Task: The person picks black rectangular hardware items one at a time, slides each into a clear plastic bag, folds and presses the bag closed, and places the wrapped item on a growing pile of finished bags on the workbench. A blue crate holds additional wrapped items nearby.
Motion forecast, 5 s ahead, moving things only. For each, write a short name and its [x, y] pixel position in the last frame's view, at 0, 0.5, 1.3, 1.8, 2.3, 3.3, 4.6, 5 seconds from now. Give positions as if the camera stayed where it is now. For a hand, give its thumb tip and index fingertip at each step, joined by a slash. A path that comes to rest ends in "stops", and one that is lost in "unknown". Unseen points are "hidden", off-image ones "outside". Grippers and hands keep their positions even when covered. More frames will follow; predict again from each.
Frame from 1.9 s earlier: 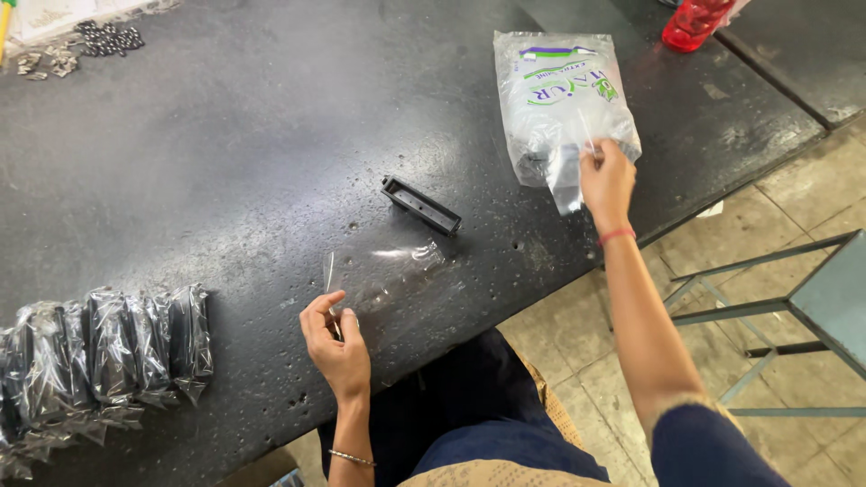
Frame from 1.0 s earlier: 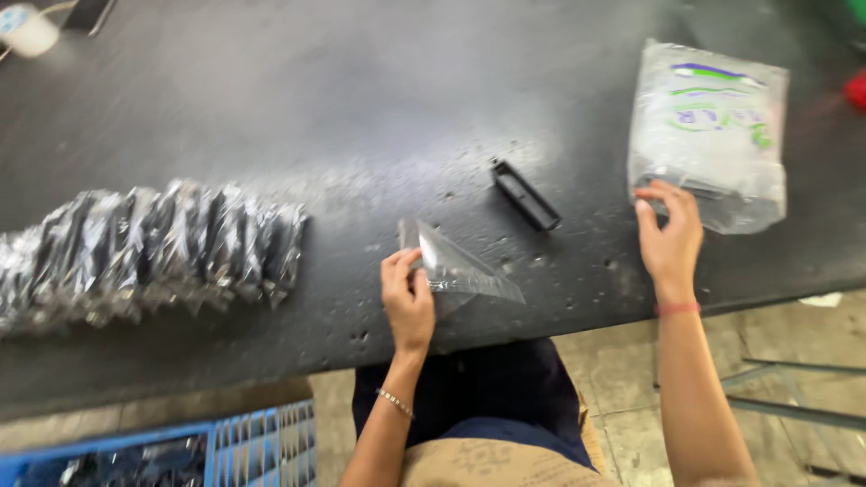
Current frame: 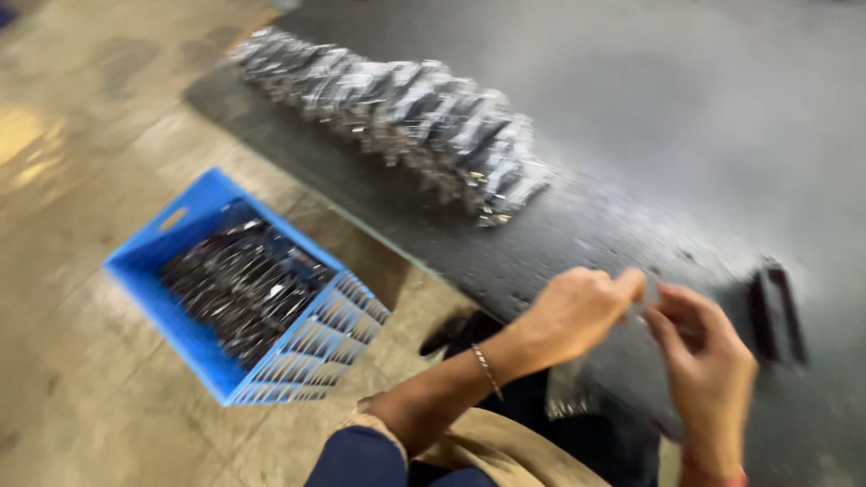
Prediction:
small clear plastic bag: [595, 354] [591, 394] [607, 419] [624, 427] [641, 418] [643, 406] [607, 279] [580, 297]
left hand: [623, 305]/[625, 285] [601, 315]/[600, 306] [625, 333]/[607, 341] [621, 330]/[627, 335] [613, 317]/[606, 334] [593, 313]/[597, 324] [604, 359]/[599, 355] [592, 358]/[591, 359]
right hand: [651, 308]/[667, 285] [658, 347]/[661, 339] [682, 357]/[664, 387] [693, 360]/[674, 363] [790, 389]/[727, 409] [766, 376]/[728, 403] [636, 317]/[672, 271] [600, 327]/[605, 295]

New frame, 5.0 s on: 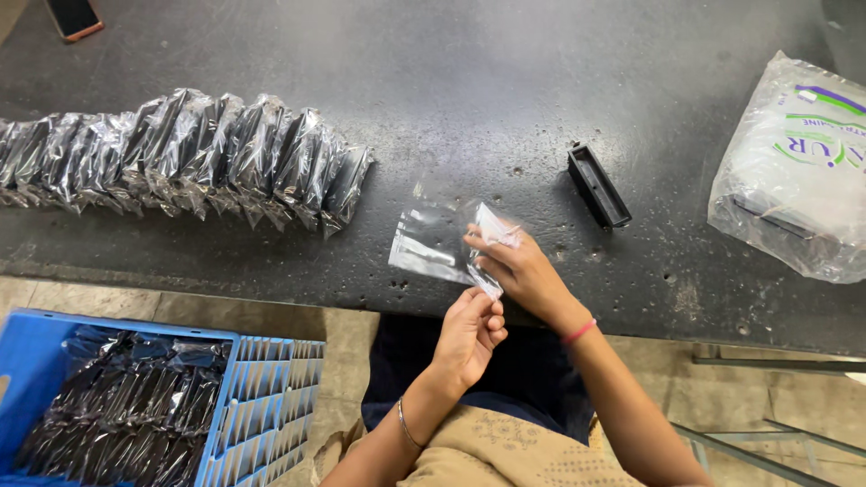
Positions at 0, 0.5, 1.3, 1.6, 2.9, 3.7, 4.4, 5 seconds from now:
small clear plastic bag: [453, 246] [485, 233] [460, 228] [437, 239] [482, 230] [475, 225] [458, 223] [450, 214]
left hand: [488, 292]/[489, 293] [489, 298]/[470, 254] [498, 270]/[502, 256] [510, 282]/[518, 263] [496, 313]/[525, 265] [498, 311]/[524, 259] [408, 184]/[404, 191] [395, 182]/[390, 190]
right hand: [479, 264]/[470, 235] [473, 260]/[499, 203] [497, 256]/[493, 224] [469, 253]/[454, 240] [457, 248]/[468, 214] [434, 242]/[465, 178] [419, 253]/[421, 178] [474, 275]/[483, 220]

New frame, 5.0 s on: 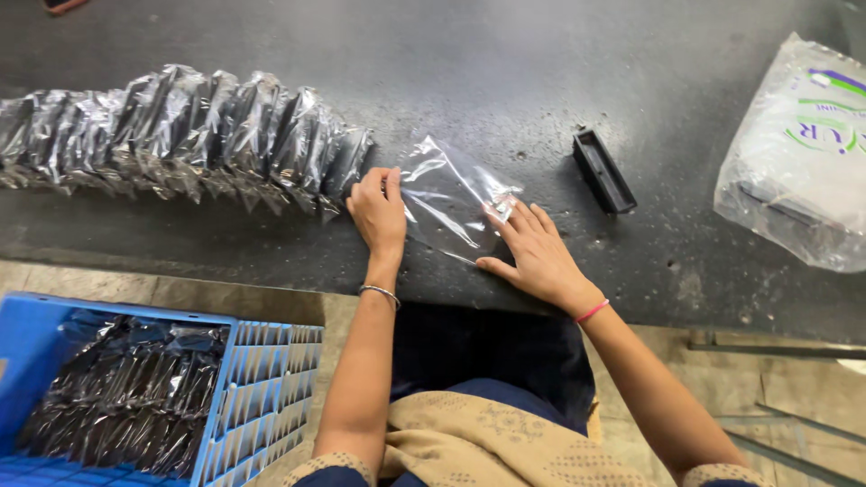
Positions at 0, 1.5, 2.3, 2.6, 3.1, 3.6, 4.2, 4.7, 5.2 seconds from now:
black rectangular hardware piece: [604, 173] [566, 238] [486, 205] [460, 184] [444, 197] [440, 199] [435, 198] [435, 189] [435, 190]
small clear plastic bag: [453, 200] [443, 194] [444, 194] [436, 190] [437, 191] [435, 194] [440, 191] [431, 191] [441, 188]
left hand: [397, 167]/[391, 175] [485, 213]/[483, 188] [500, 208]/[500, 180] [501, 204]/[500, 176] [504, 202]/[502, 173] [512, 198]/[503, 166] [386, 208]/[380, 194] [390, 207]/[383, 197] [411, 205]/[396, 185]
right hand: [478, 264]/[488, 207] [599, 235]/[585, 230] [513, 228]/[500, 210] [496, 212]/[489, 200] [484, 211]/[477, 209] [488, 255]/[476, 223] [452, 240]/[458, 219] [461, 224]/[468, 210] [457, 227]/[461, 212]

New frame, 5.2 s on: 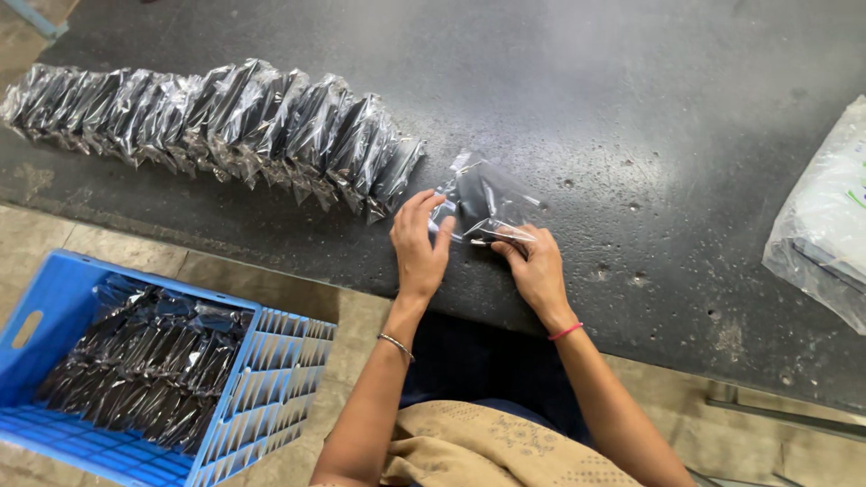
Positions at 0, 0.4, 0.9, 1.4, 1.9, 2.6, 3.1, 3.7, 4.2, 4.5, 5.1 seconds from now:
black rectangular hardware piece: [480, 207] [485, 233] [488, 233] [501, 236] [510, 249] [499, 275] [504, 276] [514, 267] [521, 243] [508, 197] [561, 161]
small clear plastic bag: [484, 206] [492, 231] [495, 231] [504, 236] [509, 239] [495, 269] [504, 270] [517, 261] [526, 236] [512, 195] [565, 159]
left hand: [453, 219]/[442, 197] [519, 231]/[512, 179] [512, 204]/[502, 192] [491, 202]/[479, 195] [463, 204]/[435, 171] [492, 235]/[483, 228] [511, 244]/[508, 230] [523, 248]/[515, 214] [525, 238]/[507, 195] [514, 190]/[504, 157] [575, 144]/[562, 127]
right hand: [494, 246]/[500, 232] [508, 265]/[511, 251] [567, 236]/[574, 227] [509, 248]/[517, 219] [534, 243]/[526, 226] [518, 271]/[507, 251] [524, 269]/[511, 250] [533, 266]/[518, 249] [524, 254]/[525, 221] [534, 208]/[543, 173] [614, 122]/[607, 123]

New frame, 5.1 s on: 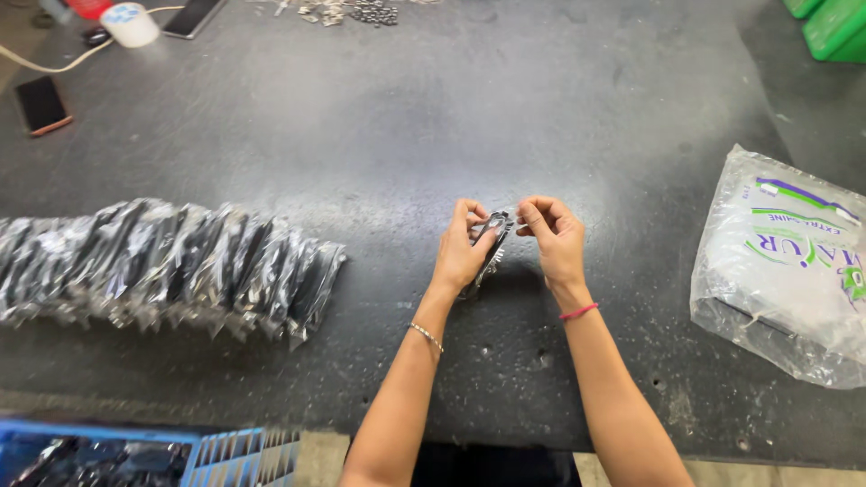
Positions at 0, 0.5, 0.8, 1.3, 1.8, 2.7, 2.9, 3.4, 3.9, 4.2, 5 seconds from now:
black rectangular hardware piece: [487, 248] [491, 244] [495, 247] [507, 247] [506, 253] [503, 251] [507, 251] [512, 250] [508, 249] [503, 245] [512, 248]
small clear plastic bag: [490, 246] [494, 241] [498, 243] [510, 243] [509, 250] [507, 246] [510, 247] [513, 246] [511, 244] [506, 240] [515, 244]
left hand: [496, 230]/[481, 215] [497, 236]/[495, 215] [500, 241]/[501, 217] [505, 246]/[513, 222] [508, 244]/[516, 225] [506, 244]/[511, 225] [508, 245]/[515, 221] [510, 247]/[515, 221] [506, 246]/[506, 223] [501, 245]/[501, 221] [514, 248]/[512, 220]
right hand: [528, 207]/[521, 207] [517, 228]/[509, 213] [519, 230]/[510, 217] [526, 223]/[514, 222] [525, 221]/[516, 225] [525, 231]/[519, 224] [525, 227]/[517, 222] [526, 224]/[521, 219] [524, 225]/[515, 219] [515, 239]/[512, 220] [527, 223]/[520, 218]

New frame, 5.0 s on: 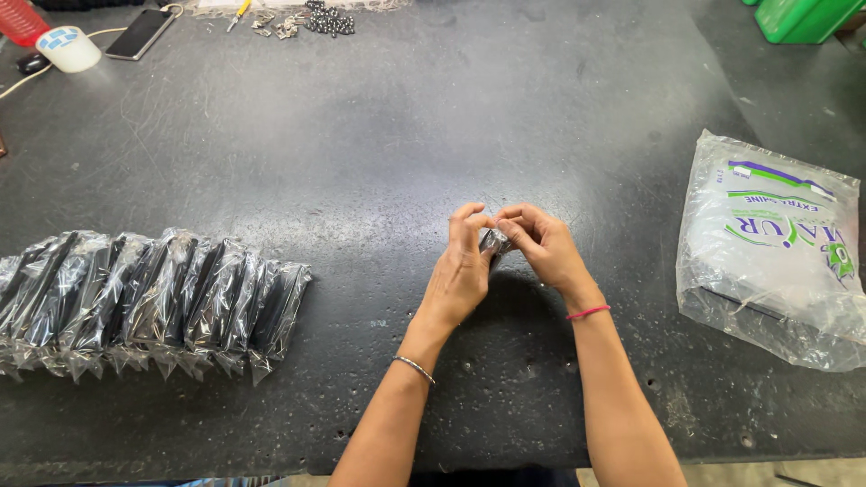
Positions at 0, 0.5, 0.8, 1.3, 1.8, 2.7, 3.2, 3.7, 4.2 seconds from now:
black rectangular hardware piece: [490, 252] [486, 253] [476, 267] [481, 266] [481, 262] [482, 254] [487, 254] [487, 253] [468, 281]
small clear plastic bag: [492, 248] [488, 247] [479, 262] [482, 262] [484, 258] [485, 249] [488, 249] [489, 249] [469, 278]
right hand: [503, 224]/[495, 220] [510, 225]/[493, 218] [508, 235]/[494, 218] [505, 237]/[494, 227] [504, 236]/[495, 229] [493, 249]/[489, 234] [498, 238]/[490, 231] stops

